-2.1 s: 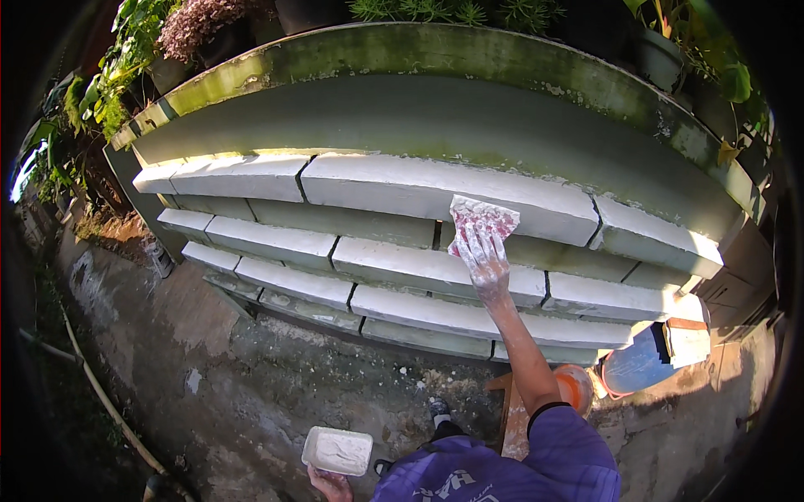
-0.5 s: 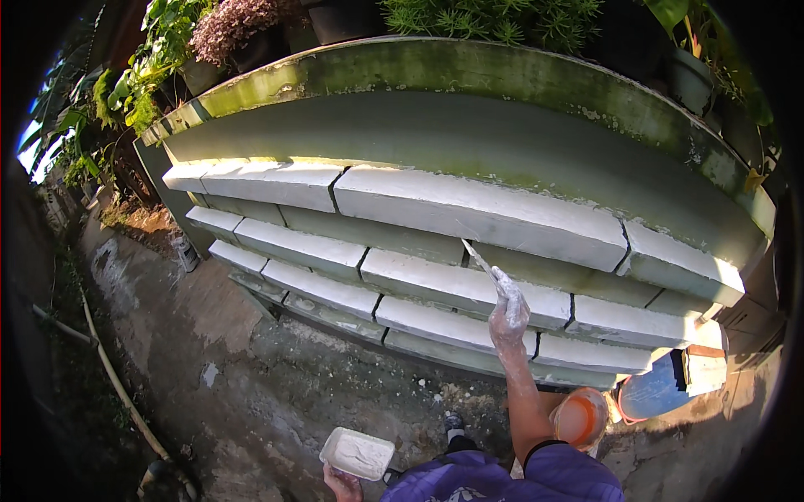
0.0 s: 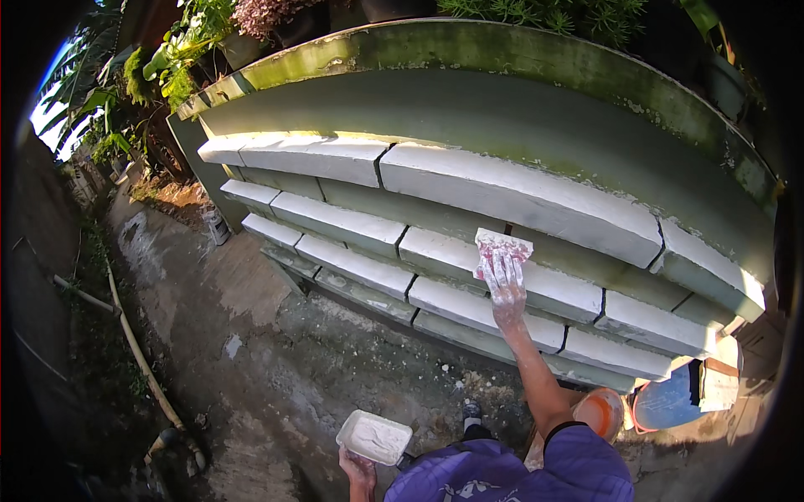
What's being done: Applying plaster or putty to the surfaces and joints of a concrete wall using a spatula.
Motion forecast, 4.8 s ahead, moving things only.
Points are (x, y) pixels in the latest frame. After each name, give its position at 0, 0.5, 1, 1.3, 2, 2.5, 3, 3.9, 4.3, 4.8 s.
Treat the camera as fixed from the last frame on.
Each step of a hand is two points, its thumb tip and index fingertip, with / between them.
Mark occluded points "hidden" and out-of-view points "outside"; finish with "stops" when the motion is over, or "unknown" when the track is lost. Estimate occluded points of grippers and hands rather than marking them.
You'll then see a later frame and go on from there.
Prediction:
red plaster-covered spatula: (502, 252) (536, 227) (564, 229) (516, 289) (444, 354) (437, 409) (513, 399) (549, 369) (522, 373) (540, 362)
white rectangular plaster tub: (374, 437) (374, 436) (373, 435) (373, 434) (361, 444) (403, 437) (473, 408) (526, 382) (518, 379) (512, 380)
left hand: (342, 443)/(353, 431) (342, 442)/(353, 430) (341, 442)/(352, 430) (342, 440)/(353, 428) (337, 442)/(347, 432) (371, 430)/(381, 420) (443, 397)/(447, 386) (501, 378)/(491, 365) (494, 375)/(486, 363) (480, 375)/(474, 364)
right hand: (494, 280)/(486, 263) (517, 256)/(510, 240) (550, 265)/(540, 250) (510, 311)/(502, 300) (450, 366)/(445, 351) (453, 412)/(455, 406) (518, 405)/(522, 391) (560, 370)/(557, 357) (535, 374)/(531, 365) (549, 361)/(545, 353)

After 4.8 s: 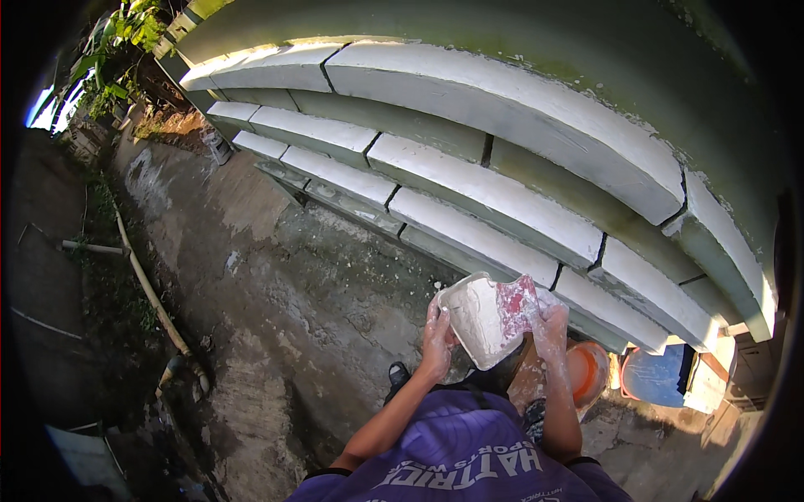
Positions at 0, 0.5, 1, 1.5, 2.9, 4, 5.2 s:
red plaster-covered spatula: (514, 306) (515, 312) (506, 321) (557, 328) (705, 222) (731, 216) (699, 227)
white rectangular plaster tub: (480, 320) (474, 320) (471, 328) (470, 339) (468, 347) (453, 346) (450, 349)
left hand: (442, 309)/(441, 293) (436, 311)/(435, 296) (434, 319)/(438, 303) (435, 321)/(449, 312) (434, 335)/(445, 328) (416, 336)/(427, 327) (414, 337)/(427, 329)
right hand: (524, 308)/(521, 296) (527, 315)/(524, 303) (513, 328)/(509, 316) (559, 346)/(566, 324) (701, 246)/(699, 216) (750, 217)/(748, 200) (706, 252)/(699, 220)

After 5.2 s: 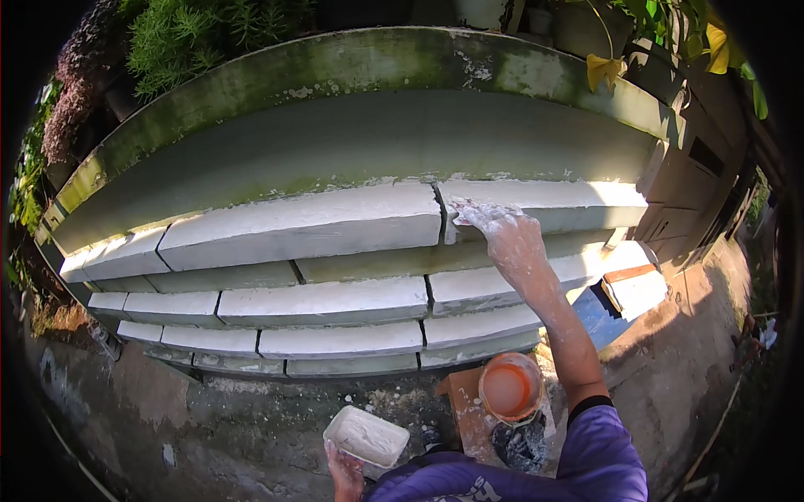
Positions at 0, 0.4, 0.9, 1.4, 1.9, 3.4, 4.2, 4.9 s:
red plaster-covered spatula: (472, 215) (471, 214) (472, 222) (478, 205) (477, 180) (517, 220) (514, 243) (448, 255)
white rectangular plaster tub: (366, 437) (362, 436) (360, 437) (351, 437) (342, 440) (350, 437) (354, 442) (358, 443)
left hand: (328, 443)/(338, 432) (325, 443)/(331, 432) (321, 444)/(333, 432) (313, 445)/(325, 433) (306, 449)/(317, 437) (315, 447)/(325, 432) (318, 452)/(329, 439) (323, 450)/(333, 437)
right hand: (493, 225)/(470, 209) (489, 221)/(461, 208) (506, 231)/(481, 222) (512, 213)/(490, 200) (506, 190)/(482, 182) (524, 238)/(510, 220) (528, 263)/(535, 257) (457, 292)/(455, 271)

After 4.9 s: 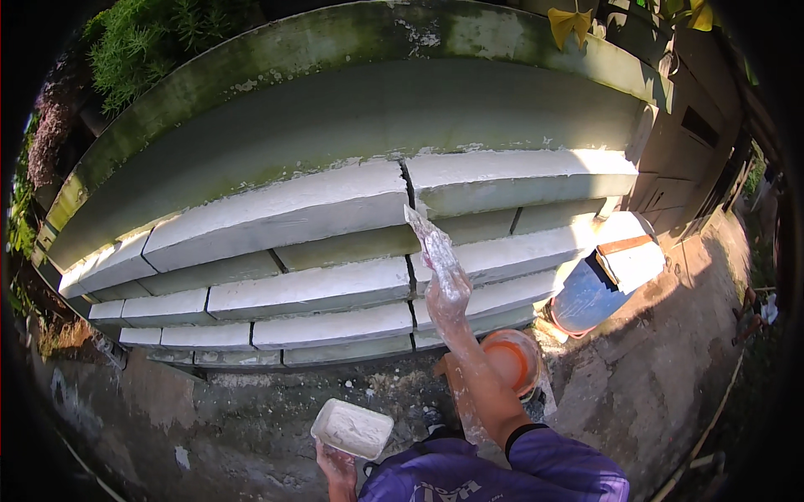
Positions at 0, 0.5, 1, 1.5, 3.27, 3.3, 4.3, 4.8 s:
red plaster-covered spatula: (423, 233) (440, 219) (357, 381) (339, 405) (462, 206) (460, 205) (459, 233) (454, 245)
white rectangular plaster tub: (352, 429) (345, 430) (350, 401) (344, 409) (336, 425) (336, 425) (334, 430) (331, 433)
left hand: (317, 438)/(327, 424) (311, 439)/(321, 428) (315, 413)/(311, 400) (313, 421)/(311, 407) (304, 440)/(310, 425) (304, 440)/(311, 425) (300, 444)/(311, 429) (297, 448)/(307, 433)
right hand: (437, 271)/(431, 249) (430, 251)/(425, 231) (366, 379)/(355, 358) (352, 403)/(340, 389) (454, 243)/(443, 222) (453, 237)/(441, 216) (450, 267)/(441, 249) (443, 272)/(436, 256)

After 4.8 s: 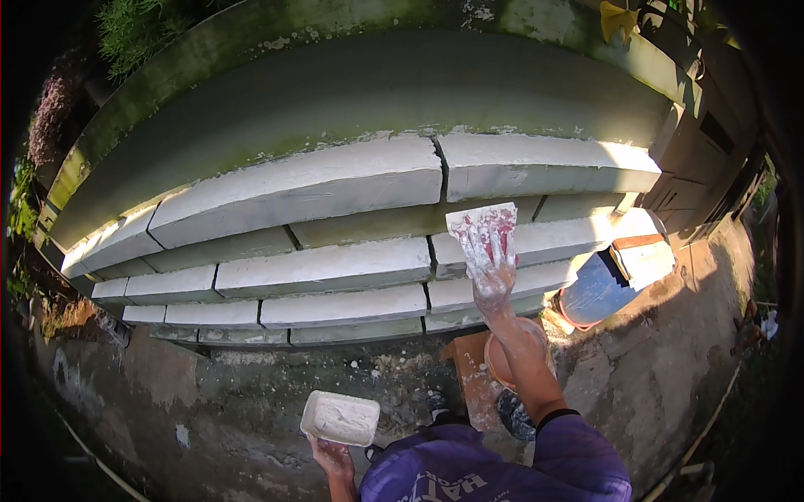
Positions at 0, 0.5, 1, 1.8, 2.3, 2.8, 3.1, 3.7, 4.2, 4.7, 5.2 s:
red plaster-covered spatula: (482, 228) (475, 234) (480, 226) (508, 228) (485, 225) (535, 192) (502, 190) (497, 210) (494, 223) (477, 236) (489, 240)
white rectangular plaster tub: (340, 418) (342, 417) (345, 415) (351, 411) (364, 395) (361, 398) (358, 398) (360, 396) (365, 397) (366, 403) (369, 404)
left hand: (306, 433)/(316, 417) (309, 433)/(318, 416) (310, 429)/(320, 413) (318, 427)/(326, 411) (330, 413)/(338, 397) (328, 415)/(335, 399) (326, 415)/(333, 400) (327, 411)/(332, 397) (332, 412)/(337, 398) (333, 418)/(340, 405) (334, 419)/(343, 406)
right hand: (469, 256)/(463, 238) (470, 260)/(460, 243) (471, 254)/(463, 239) (496, 257)/(493, 244) (477, 262)/(472, 244) (552, 183)/(563, 159) (520, 173)/(523, 150) (487, 239)/(491, 232) (486, 258)/(478, 245) (471, 269)/(467, 258) (488, 269)/(475, 253)

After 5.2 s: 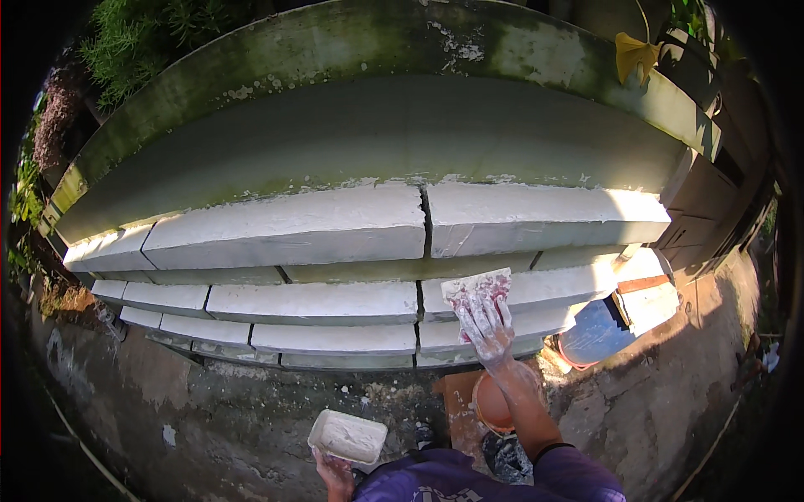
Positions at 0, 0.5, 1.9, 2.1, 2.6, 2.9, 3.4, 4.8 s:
red plaster-covered spatula: (477, 294) (455, 293) (531, 245) (491, 278) (467, 254) (432, 335) (343, 421) (321, 464)
white rectangular plaster tub: (348, 437) (347, 435) (347, 437) (346, 437) (345, 440) (332, 443) (333, 437) (315, 457)
left hand: (312, 448)/(323, 436) (314, 447)/(323, 433) (312, 448)/(322, 436) (312, 449)/(323, 436) (311, 451)/(322, 438) (297, 453)/(307, 442) (297, 441)/(292, 425) (291, 463)/(286, 444)
right hand: (475, 323)/(461, 307) (448, 321)/(439, 306) (510, 279)/(507, 264) (480, 302)/(476, 289) (451, 285)/(444, 271) (437, 356)/(434, 342) (345, 419)/(338, 397) (323, 457)/(324, 441)

